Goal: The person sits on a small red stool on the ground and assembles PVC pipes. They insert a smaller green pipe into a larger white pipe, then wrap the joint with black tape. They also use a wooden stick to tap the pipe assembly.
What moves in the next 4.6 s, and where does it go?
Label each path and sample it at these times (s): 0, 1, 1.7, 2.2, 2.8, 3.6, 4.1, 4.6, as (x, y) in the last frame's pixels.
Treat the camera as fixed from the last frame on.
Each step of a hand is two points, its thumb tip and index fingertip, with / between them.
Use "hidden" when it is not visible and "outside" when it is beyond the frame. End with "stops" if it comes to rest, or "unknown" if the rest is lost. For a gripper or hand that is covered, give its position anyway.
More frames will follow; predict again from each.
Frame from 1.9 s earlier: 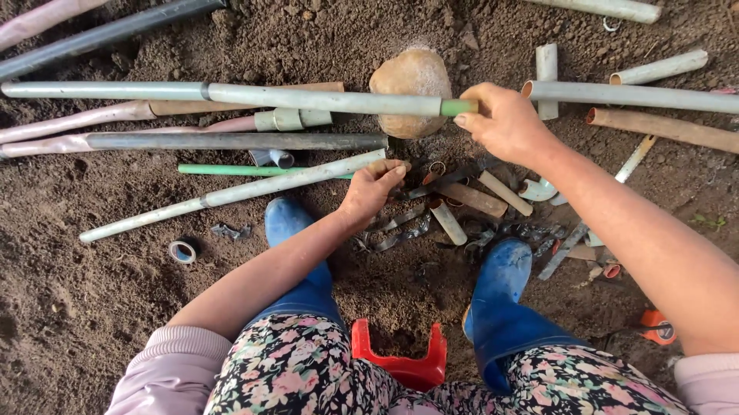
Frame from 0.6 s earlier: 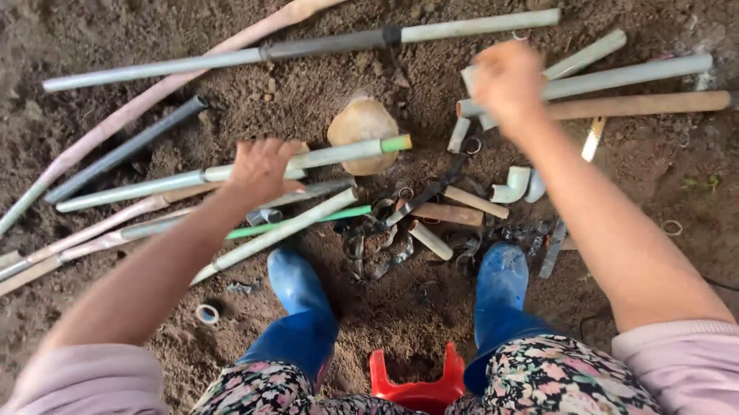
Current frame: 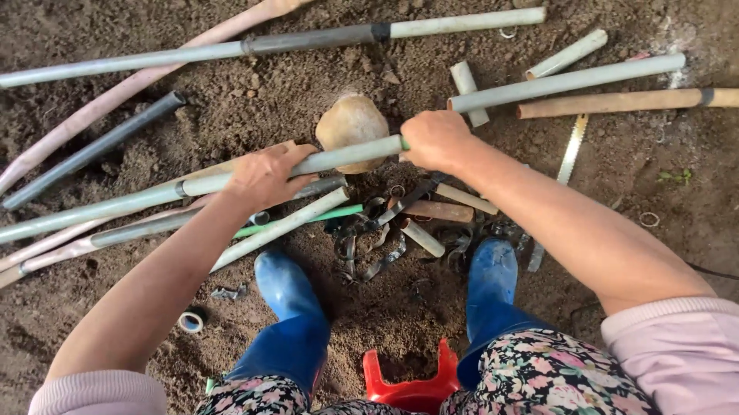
long white pipe with green insert: (217, 182) (207, 172) (207, 178) (209, 176) (211, 186) (212, 191) (201, 215) (202, 170)
left hand: (312, 176)/(312, 149) (301, 162)/(295, 158) (305, 169)/(304, 159) (295, 159)/(298, 159) (301, 186)/(298, 166) (306, 184)/(302, 165) (316, 200)/(313, 189) (294, 169)/(291, 161)
right hand: (410, 151)/(423, 150) (421, 154)/(432, 159) (426, 151)/(439, 159) (426, 153)/(440, 157) (414, 172)/(430, 167) (414, 151)/(434, 150) (414, 129)/(427, 134) (400, 182)/(421, 177)

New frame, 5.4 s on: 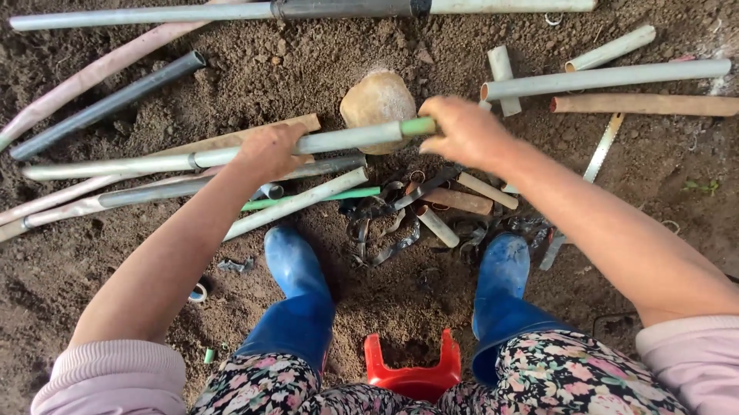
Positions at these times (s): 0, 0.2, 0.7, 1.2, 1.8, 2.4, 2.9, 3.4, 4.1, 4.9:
medium light grey PVC pipe: (605, 77) (607, 79) (620, 52) (564, 24) (603, 32) (581, 67) (565, 69) (559, 78) (595, 68) (615, 8)
left hand: (307, 159)/(300, 137) (304, 150)/(295, 127) (318, 151)/(309, 113) (327, 147)/(318, 118) (325, 147)/(323, 122) (327, 136)/(327, 114) (337, 137)/(337, 113) (338, 141)/(333, 116) (338, 140)/(335, 113) (317, 154)/(305, 151)
right hand: (428, 145)/(428, 117) (525, 103)/(503, 75) (579, 59)/(576, 48) outside (575, 30)/(583, 22) (542, 63)/(543, 69) (521, 70)/(515, 69) (498, 84)/(488, 86) (533, 72)/(535, 70) (644, 75)/(644, 88)

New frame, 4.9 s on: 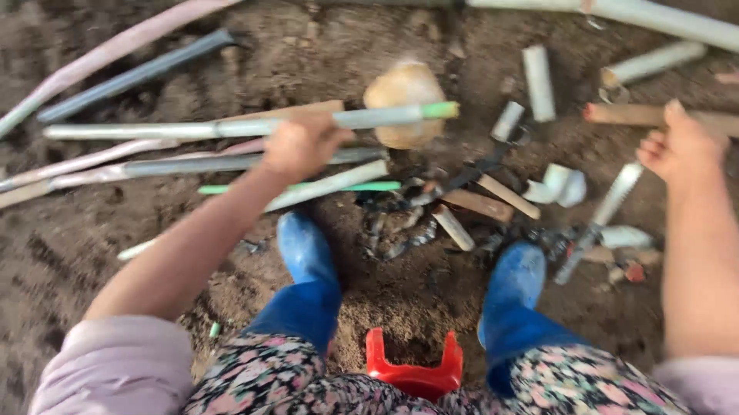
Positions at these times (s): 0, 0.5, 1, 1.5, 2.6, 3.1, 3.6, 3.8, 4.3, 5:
long white pipe with green insert: (249, 128) (259, 114) stops
long brown pipe with black tape band: (670, 116) (677, 88) (683, 60) (587, 24) (601, 26) (558, 32) (597, 38) (602, 47) (554, 46) (573, 50)
left hand: (345, 136)/(333, 133) (364, 209)/(362, 196) (375, 154)/(377, 139) (468, 143)/(460, 77) (476, 148)/(466, 129) (477, 153)/(478, 121) (459, 140)/(472, 116) (456, 142)/(465, 126) (461, 151)/(470, 119) (462, 144)/(461, 130)

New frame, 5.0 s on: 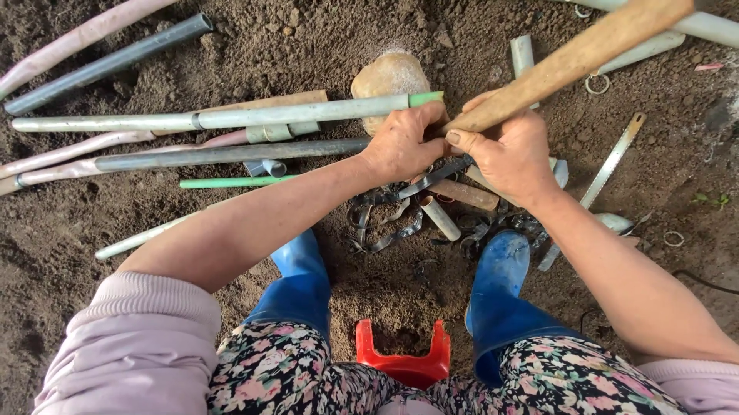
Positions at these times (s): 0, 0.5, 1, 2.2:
long brown pipe with black tape band: (566, 65) (508, 78) (533, 78) (524, 77)
left hand: (448, 146)/(446, 130) (461, 160)/(451, 132) (456, 167)/(445, 141) (457, 161)/(461, 132)
right hand: (453, 131)/(459, 116) (464, 134)/(467, 111) (449, 148)/(457, 130) (495, 103)/(496, 76)

